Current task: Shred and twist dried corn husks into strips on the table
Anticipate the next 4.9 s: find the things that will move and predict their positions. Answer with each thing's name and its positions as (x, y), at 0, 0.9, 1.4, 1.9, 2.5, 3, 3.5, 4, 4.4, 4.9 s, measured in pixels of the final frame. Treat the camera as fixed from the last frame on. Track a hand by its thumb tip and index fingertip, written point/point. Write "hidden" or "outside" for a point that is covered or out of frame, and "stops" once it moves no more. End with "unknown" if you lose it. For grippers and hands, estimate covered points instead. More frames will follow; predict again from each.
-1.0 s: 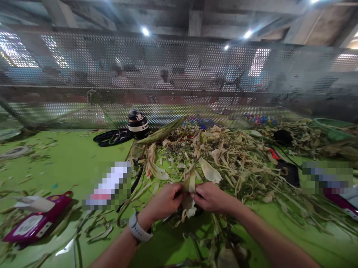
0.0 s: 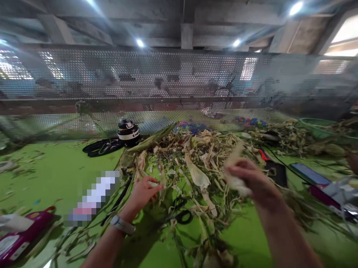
pale dried corn husk: (193, 211) (180, 202) (179, 203) (179, 207) (178, 211) (179, 208) (188, 225) (185, 215) (181, 206) (178, 201)
left hand: (163, 184)/(157, 185) (177, 196)/(174, 204) (178, 203)/(176, 210) unknown

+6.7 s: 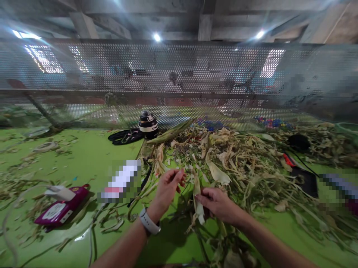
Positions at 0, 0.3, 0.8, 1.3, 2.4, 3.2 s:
pale dried corn husk: (198, 199) (199, 201) (196, 195) (190, 194) (197, 189) (198, 207)
left hand: (187, 173)/(188, 179) (198, 186)/(196, 190) (189, 175)/(187, 177) (175, 164)/(174, 167) (199, 192)/(198, 199) (200, 205)/(207, 211)
right hand: (194, 196)/(202, 204) (194, 198)/(201, 205) (194, 195)/(202, 204) (195, 201)/(202, 210) (197, 195)/(201, 202) (200, 207)/(197, 210)

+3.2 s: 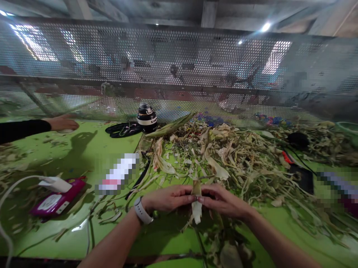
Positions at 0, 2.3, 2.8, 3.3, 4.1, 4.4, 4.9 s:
pale dried corn husk: (197, 201) (196, 187) (173, 161) (175, 159) (189, 172) (190, 179) (189, 179)
right hand: (199, 202)/(195, 204) (192, 189)/(198, 197) unknown

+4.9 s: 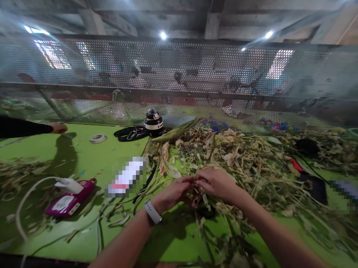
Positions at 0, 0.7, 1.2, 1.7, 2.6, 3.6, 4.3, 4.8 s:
pale dried corn husk: (196, 185) (182, 166) (183, 167) (192, 169) (195, 173) (192, 174) (196, 172) (197, 170)
left hand: (197, 187)/(202, 184) (180, 168)/(184, 165) (185, 168)/(187, 168) (185, 167)/(187, 168) (195, 178)/(197, 179) (192, 171)/(192, 180) (198, 177)/(197, 185) (198, 177)/(199, 183)
right hand: (198, 182)/(199, 183) (200, 184)/(207, 187) (201, 168)/(203, 172) (200, 169)/(202, 174) (197, 169)/(200, 173) (195, 174)/(196, 174) stops

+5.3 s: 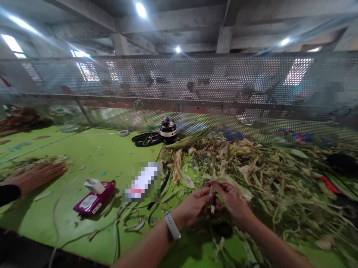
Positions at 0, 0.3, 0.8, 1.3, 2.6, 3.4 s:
pale dried corn husk: (213, 190) (213, 188) (212, 184) (213, 186) (205, 171) (218, 187)
left hand: (218, 194)/(218, 199) (216, 192)/(215, 198) (216, 190)/(216, 197) (216, 189)/(217, 199) (206, 180)/(207, 186) (219, 203)/(219, 204)
right hand: (213, 185)/(207, 185) (212, 182)/(209, 184) (215, 181)/(212, 183) (217, 179)/(214, 183) (263, 160)/(261, 159) (217, 185)/(217, 189)

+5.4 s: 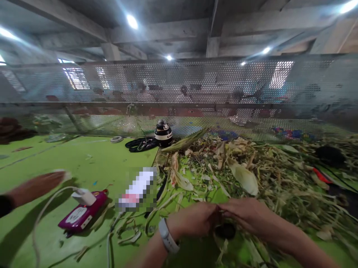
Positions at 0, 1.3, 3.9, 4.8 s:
pale dried corn husk: (219, 211) (215, 200) (215, 203) (224, 194)
left hand: (220, 219)/(223, 228) (204, 202)/(198, 210) unknown
right hand: (226, 214)/(218, 213) (239, 202)/(239, 209) (216, 205)/(214, 214) (224, 194)/(220, 199)

